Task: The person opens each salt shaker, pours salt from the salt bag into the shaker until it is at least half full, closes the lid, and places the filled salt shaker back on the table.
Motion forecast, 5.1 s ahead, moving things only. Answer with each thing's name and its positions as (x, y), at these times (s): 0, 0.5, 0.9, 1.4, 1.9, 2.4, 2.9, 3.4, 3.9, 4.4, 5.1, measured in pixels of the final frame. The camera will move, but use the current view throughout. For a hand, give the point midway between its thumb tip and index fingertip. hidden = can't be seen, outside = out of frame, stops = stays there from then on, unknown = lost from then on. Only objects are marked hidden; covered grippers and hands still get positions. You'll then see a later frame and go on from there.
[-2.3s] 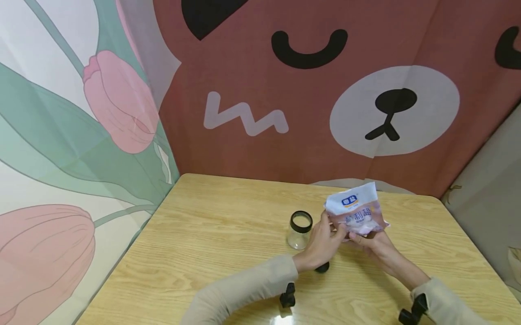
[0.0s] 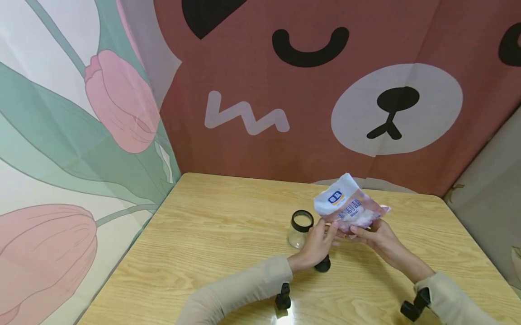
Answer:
pink and white salt bag: (348, 206) (348, 205) (346, 204) (343, 205) (339, 204) (338, 204) (336, 203) (334, 203) stops
right hand: (355, 223) (355, 222) (354, 220) (353, 220) (351, 219) (350, 217) (349, 217) stops

